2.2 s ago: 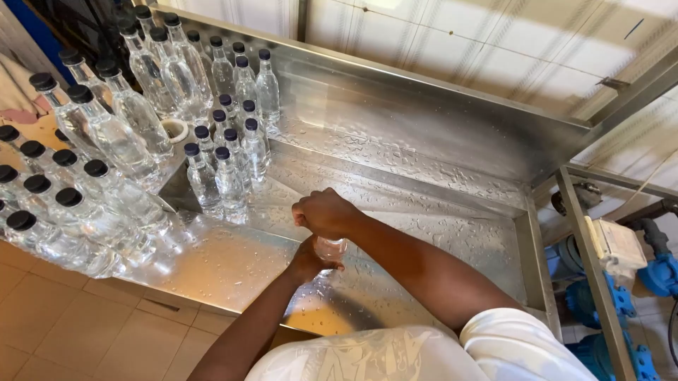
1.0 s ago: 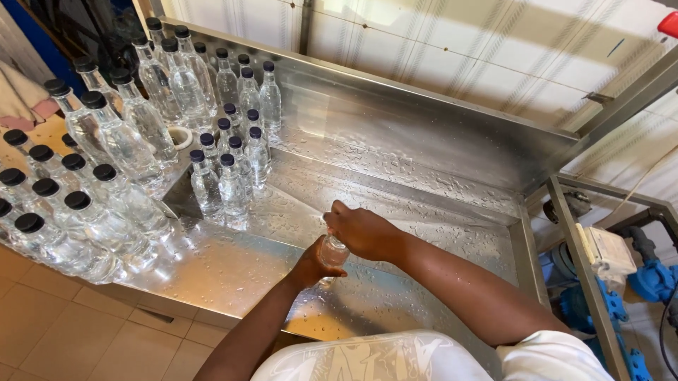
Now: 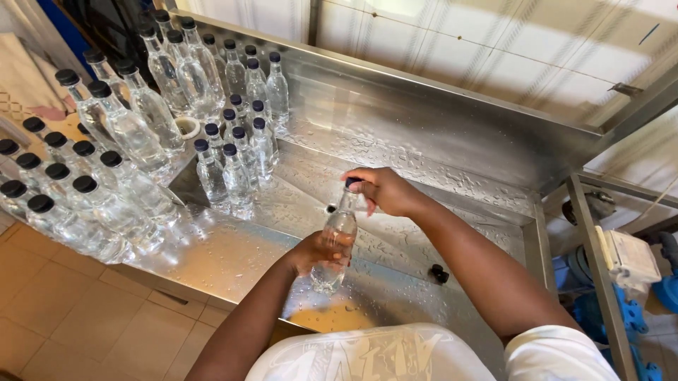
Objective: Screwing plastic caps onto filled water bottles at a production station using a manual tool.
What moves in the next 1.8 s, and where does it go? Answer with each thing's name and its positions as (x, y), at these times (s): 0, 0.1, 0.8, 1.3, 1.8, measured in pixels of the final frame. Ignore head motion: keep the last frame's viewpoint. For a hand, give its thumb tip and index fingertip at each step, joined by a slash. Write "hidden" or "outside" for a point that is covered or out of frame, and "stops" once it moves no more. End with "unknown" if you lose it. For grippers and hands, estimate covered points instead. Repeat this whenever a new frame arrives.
small clear water bottle with dark cap: (336, 241) (343, 246) (364, 251) (320, 247) (280, 244)
left hand: (344, 260)/(350, 245) (352, 262)/(356, 250) (353, 275)/(344, 249) (306, 247)/(314, 244) (271, 276)/(261, 226)
right hand: (352, 187)/(343, 179) (353, 189)/(381, 201) (388, 221)/(382, 242) (360, 235)/(357, 250) (314, 221)/(315, 232)

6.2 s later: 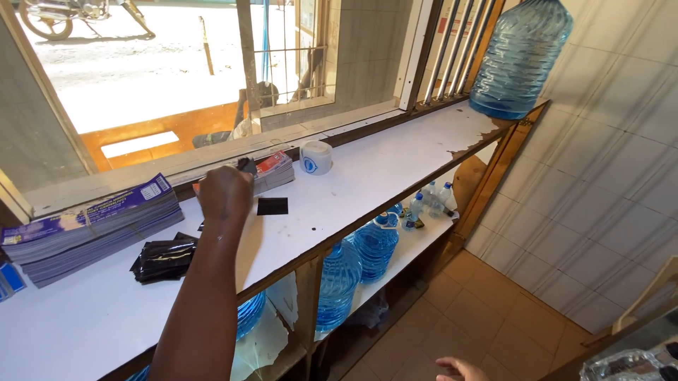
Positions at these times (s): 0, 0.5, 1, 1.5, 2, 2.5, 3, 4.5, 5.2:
stack of black shrink sleeves: (246, 167) (416, 297) outside (514, 380) (541, 356) outside outside outside outside
left hand: (243, 179)/(243, 196) (401, 301)/(418, 300) outside (499, 379)/outside (533, 349)/(546, 349) outside outside outside outside
right hand: (437, 378)/(435, 362) (430, 306)/(441, 301) outside outside outside outside outside outside outside

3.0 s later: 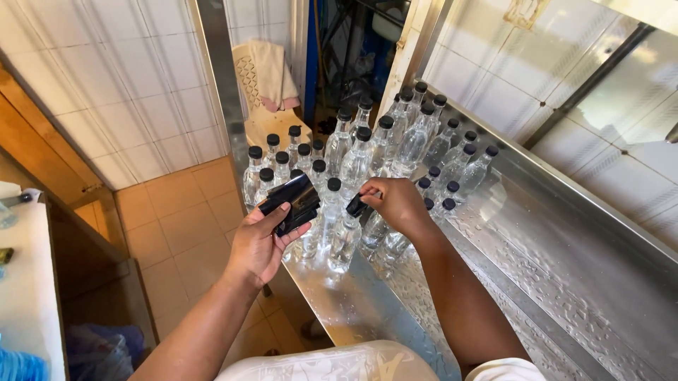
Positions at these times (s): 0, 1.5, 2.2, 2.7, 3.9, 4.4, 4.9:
stack of black shrink sleeves: (290, 203) (339, 215) (340, 216) (319, 216) (324, 216) (328, 215) (342, 219)
black shrink sleeve: hidden hidden (355, 225) (412, 192) (391, 200) hidden hidden
left hand: (289, 202)/(292, 195) (341, 216)/(342, 211) (337, 225)/(346, 218) (319, 218)/(323, 212) (324, 215)/(327, 211) (329, 214)/(331, 212) (340, 222)/(345, 218)
right hand: (364, 203)/(363, 196) (355, 212)/(362, 202) (387, 220)/(374, 212) (430, 201)/(426, 191) (389, 208)/(384, 180) (369, 191)/(370, 185) (363, 212)/(365, 206)

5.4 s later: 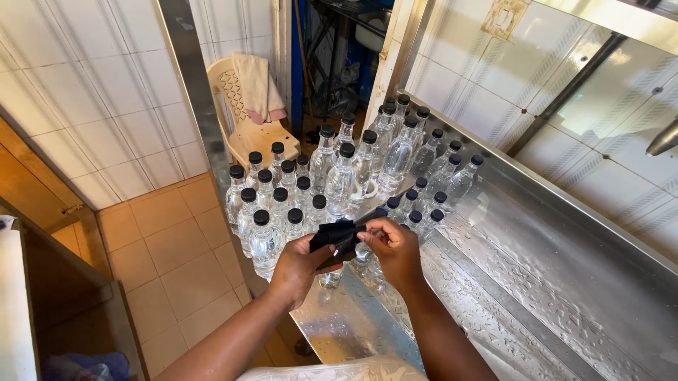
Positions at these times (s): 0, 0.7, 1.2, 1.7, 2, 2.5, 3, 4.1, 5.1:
stack of black shrink sleeves: (336, 240) (341, 241) (326, 241) (323, 237) (318, 237) (321, 238) (329, 238) (340, 243) (339, 242)
black shrink sleeve: hidden hidden (392, 218) (395, 200) (394, 200) (388, 205) stops
black shrink sleeve: hidden hidden hidden hidden hidden hidden hidden (424, 232) (393, 236)
left hand: (334, 246)/(343, 239) (336, 246)/(345, 239) (326, 243)/(332, 236) (325, 236)/(327, 232) (320, 234)/(322, 231) (322, 236)/(323, 231) (335, 237)/(333, 236) (341, 243)/(344, 239) (340, 241)/(341, 239)
right hand: (359, 236)/(363, 233) (366, 245)/(369, 239) (411, 222)/(406, 212) (402, 203)/(400, 200) (386, 190)/(385, 176) (388, 214)/(385, 207) (350, 235)/(353, 233) (439, 236)/(433, 228) (389, 244)/(387, 218)

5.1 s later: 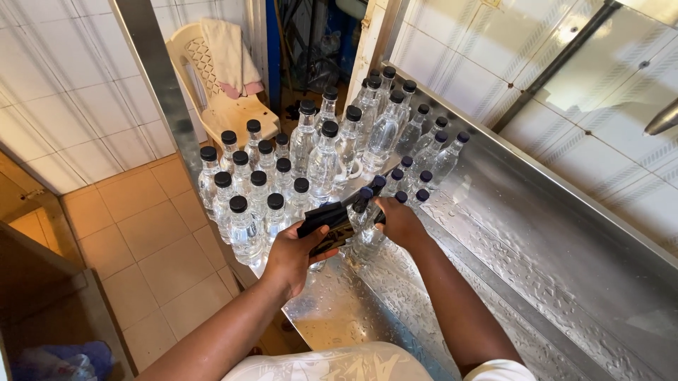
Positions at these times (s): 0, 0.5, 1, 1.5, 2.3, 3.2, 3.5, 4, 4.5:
black shrink sleeve: hidden hidden (345, 225) (421, 198) (404, 194) (397, 197) stops
right hand: (377, 225)/(374, 199) (351, 227)/(354, 223) (358, 228)/(365, 223) (433, 203)/(430, 196) (416, 192)/(412, 188) (400, 217)/(395, 174) (362, 223)/(361, 211) (352, 219)/(359, 215) (385, 230)/(374, 221)

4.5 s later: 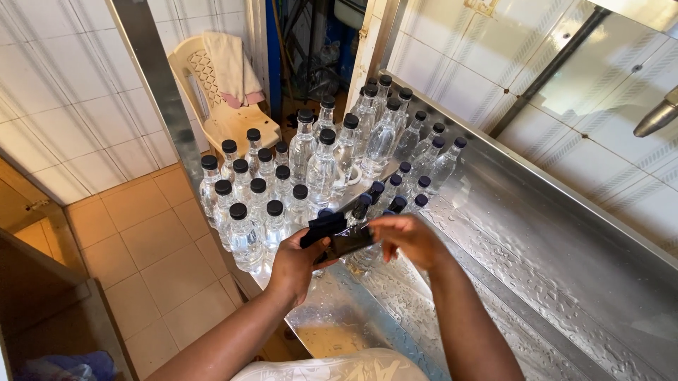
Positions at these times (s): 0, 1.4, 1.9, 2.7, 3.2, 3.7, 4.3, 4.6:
stack of black shrink sleeves: (323, 230) (305, 227) (307, 226) (318, 227) (321, 228) (312, 225) (310, 227) (304, 225)
black shrink sleeve: (352, 241) (392, 187) stops
black shrink sleeve: hidden hidden hidden hidden (377, 194) (409, 163) (405, 167) (402, 173)
left hand: (328, 237)/(331, 228) (308, 228)/(310, 222) (310, 223)/(309, 219) (312, 234)/(320, 224) (316, 231)/(324, 226) (308, 227)/(315, 222) (302, 227)/(308, 222) (296, 225)/(301, 222)
right hand: (382, 234)/(371, 226) (388, 186)/(394, 181) (366, 191)/(357, 188) (346, 225)/(350, 220) (407, 199)/(398, 189) (418, 162)/(416, 159) (404, 172)/(405, 168) (406, 180)/(395, 171)

